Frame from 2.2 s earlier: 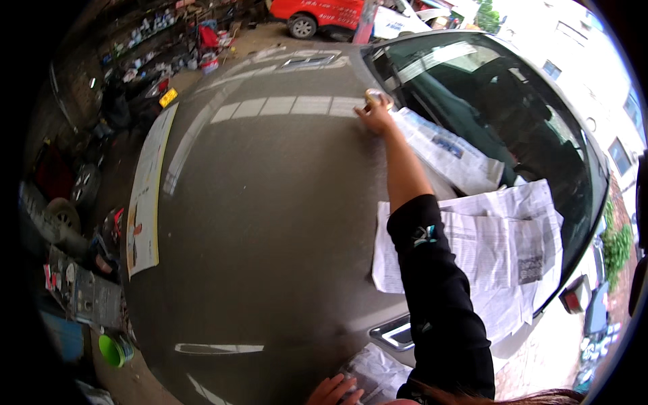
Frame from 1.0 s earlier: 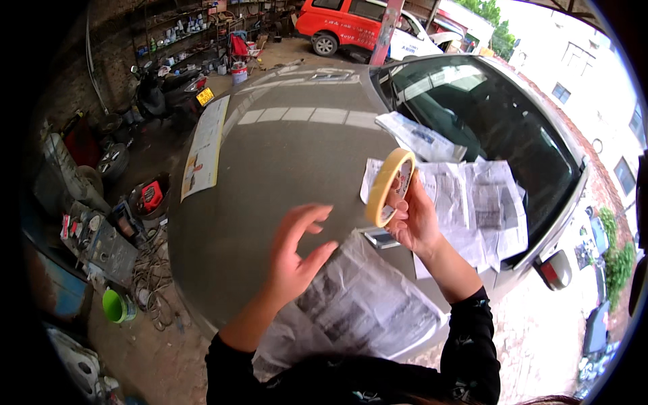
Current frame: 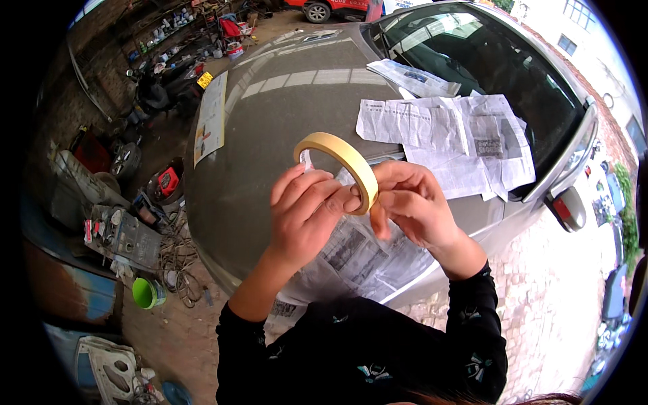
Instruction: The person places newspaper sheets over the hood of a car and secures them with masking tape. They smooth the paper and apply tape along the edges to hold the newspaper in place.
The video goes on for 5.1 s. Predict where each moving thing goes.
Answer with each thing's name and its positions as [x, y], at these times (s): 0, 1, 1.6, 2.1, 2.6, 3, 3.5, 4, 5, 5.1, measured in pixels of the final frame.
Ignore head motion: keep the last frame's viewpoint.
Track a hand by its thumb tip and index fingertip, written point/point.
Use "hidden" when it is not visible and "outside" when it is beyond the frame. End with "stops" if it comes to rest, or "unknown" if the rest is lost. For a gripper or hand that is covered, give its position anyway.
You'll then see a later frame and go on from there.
yellow masking tape roll: [336, 174] [246, 293] [243, 295] [186, 249] [248, 120] [281, 105] [246, 187] [208, 206] [249, 243] [251, 246]
large newspaper sheet with photos: [344, 258] [331, 255] [329, 269] [280, 265] [268, 214] [274, 201] [271, 213] [273, 209] [282, 255] [286, 255]
left hand: [343, 200]/[347, 190] [261, 295]/[261, 292] [257, 300]/[246, 291] [194, 262]/[191, 249] [248, 129]/[256, 123] [283, 110]/[286, 111] [242, 173]/[251, 176] [202, 195]/[214, 196] [257, 264]/[255, 253] [259, 266]/[257, 254]
right hand: [382, 199]/[360, 191] [384, 205]/[401, 183] [393, 203]/[405, 181] [402, 239]/[407, 236] [362, 317]/[367, 317] [347, 311]/[350, 309] [350, 311]/[352, 309] [361, 306]/[368, 304] [419, 228]/[424, 223] [419, 233]/[428, 231]

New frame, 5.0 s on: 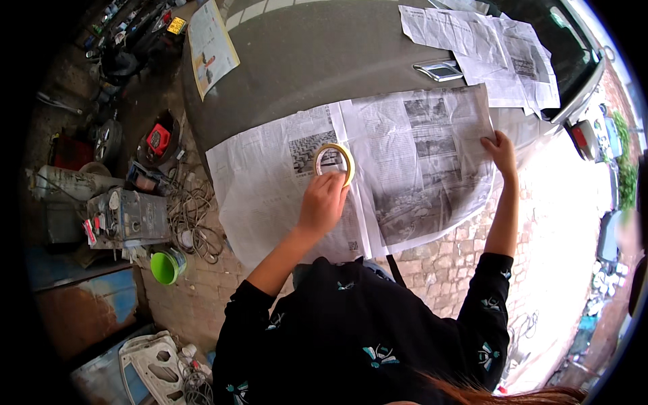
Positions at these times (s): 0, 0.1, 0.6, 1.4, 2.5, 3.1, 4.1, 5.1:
yellow masking tape roll: [333, 165] [336, 169] [339, 176] [346, 151] [361, 150] [361, 148] [362, 144] [331, 139]
left hand: [347, 188]/[345, 175] [348, 190]/[346, 176] [348, 198]/[350, 185] [352, 175]/[354, 163] [361, 181]/[366, 171] [361, 178]/[368, 164] [363, 174]/[369, 160] [322, 154]/[313, 147]
right hand: [484, 139]/[485, 135] [484, 144]/[488, 142] [392, 209]/[401, 162] [437, 183]/[451, 160] [386, 159]/[392, 148] [390, 155]/[392, 145] [400, 160]/[401, 157] [484, 103]/[484, 108]

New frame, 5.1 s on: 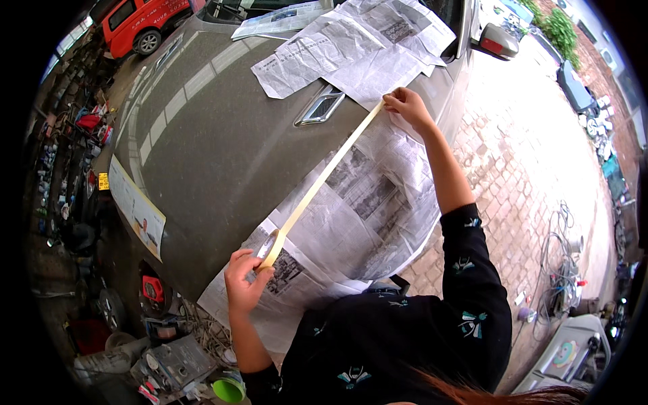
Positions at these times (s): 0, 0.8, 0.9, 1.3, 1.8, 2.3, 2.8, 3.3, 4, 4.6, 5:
yellow masking tape roll: [269, 250] [259, 245] [260, 244] [260, 238] [256, 234] [259, 234] [259, 240] [256, 236] [256, 236] [258, 234] [247, 228]
left hand: [271, 267]/[260, 266] [257, 259]/[255, 261] [257, 259]/[255, 260] [258, 251]/[253, 250] [262, 248]/[254, 244] [270, 248]/[261, 247] [273, 254]/[263, 253] [273, 247]/[262, 248] [271, 247]/[262, 247] [274, 243]/[266, 244] [264, 237]/[255, 237]
right hand: [384, 97]/[386, 101] [388, 102]/[392, 105] [387, 104]/[392, 107] [378, 102]/[384, 105] [376, 105]/[385, 104] [390, 101]/[397, 95] [378, 77]/[374, 81] [365, 103]/[367, 91] [368, 100]/[373, 96] [365, 104]/[367, 99] [343, 119]/[365, 105]

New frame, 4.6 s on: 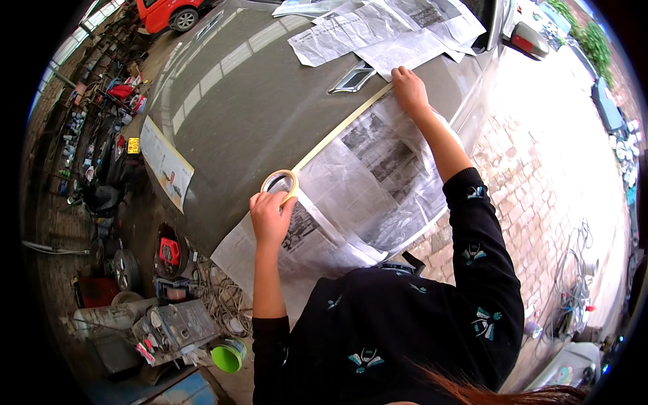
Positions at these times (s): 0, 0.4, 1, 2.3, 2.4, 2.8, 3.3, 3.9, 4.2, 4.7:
yellow masking tape roll: [279, 188] [270, 180] [276, 185] [209, 240] [206, 236] [210, 236] [224, 241] stops
left hand: [294, 199]/[286, 199] [284, 191]/[276, 190] [290, 193]/[282, 196] [218, 243]/[210, 250] [214, 236]/[207, 243] [218, 233]/[211, 242] [233, 237]/[228, 245] [241, 237]/[234, 244] stops
right hand: [393, 82]/[395, 78] [371, 93]/[392, 82] [369, 94]/[391, 82] [339, 125]/[365, 95] [333, 139]/[353, 108] [277, 218]/[282, 189] [274, 222]/[279, 192] [275, 220]/[274, 191] [273, 218]/[274, 190] [339, 134]/[359, 107]

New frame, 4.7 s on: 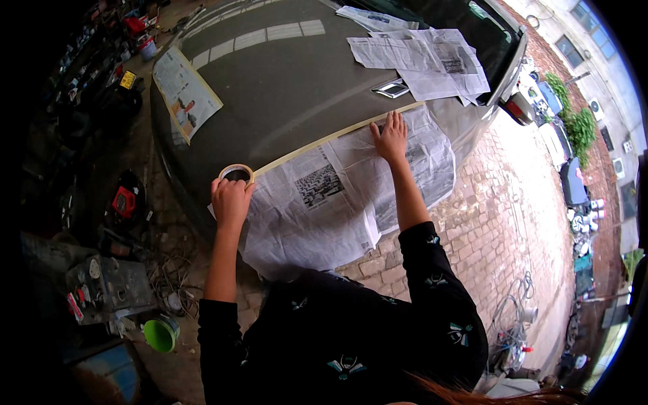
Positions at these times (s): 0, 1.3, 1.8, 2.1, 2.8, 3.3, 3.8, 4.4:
yellow masking tape roll: [236, 178] [199, 193] [180, 221] [180, 222] [189, 223] stops
left hand: [253, 184]/[242, 191] [211, 203]/[199, 208] [192, 218]/[185, 231] [192, 219]/[186, 232] [199, 218]/[194, 224] stops
right hand: [369, 125]/[390, 112] [289, 187]/[300, 153] [281, 198]/[286, 166] [259, 226]/[255, 194] [248, 235]/[235, 207] [241, 239]/[228, 209] [226, 209]/[215, 194] [223, 204]/[223, 200]

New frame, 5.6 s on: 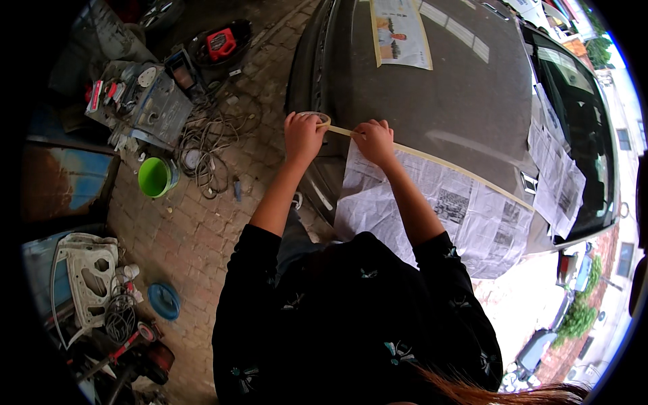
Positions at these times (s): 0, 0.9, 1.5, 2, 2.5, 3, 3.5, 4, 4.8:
yellow masking tape roll: [313, 123] [313, 135] [313, 139] [332, 130] [318, 127] [339, 137] [428, 271] [424, 313] [414, 283]
left hand: [325, 127]/[319, 125] [331, 148]/[324, 150] [331, 136]/[325, 135] [356, 139]/[345, 132] [320, 133]/[328, 138] [338, 147]/[343, 153] [427, 271]/[425, 276] [426, 313]/[421, 316] [410, 286]/[408, 291]
right hand: [355, 135]/[356, 134] [352, 134]/[354, 132] [356, 128]/[356, 131] [358, 131]/[358, 122] [351, 120]/[346, 113] [425, 186]/[420, 174] [431, 303]/[433, 308] [436, 314]/[438, 309] [420, 277]/[421, 274]

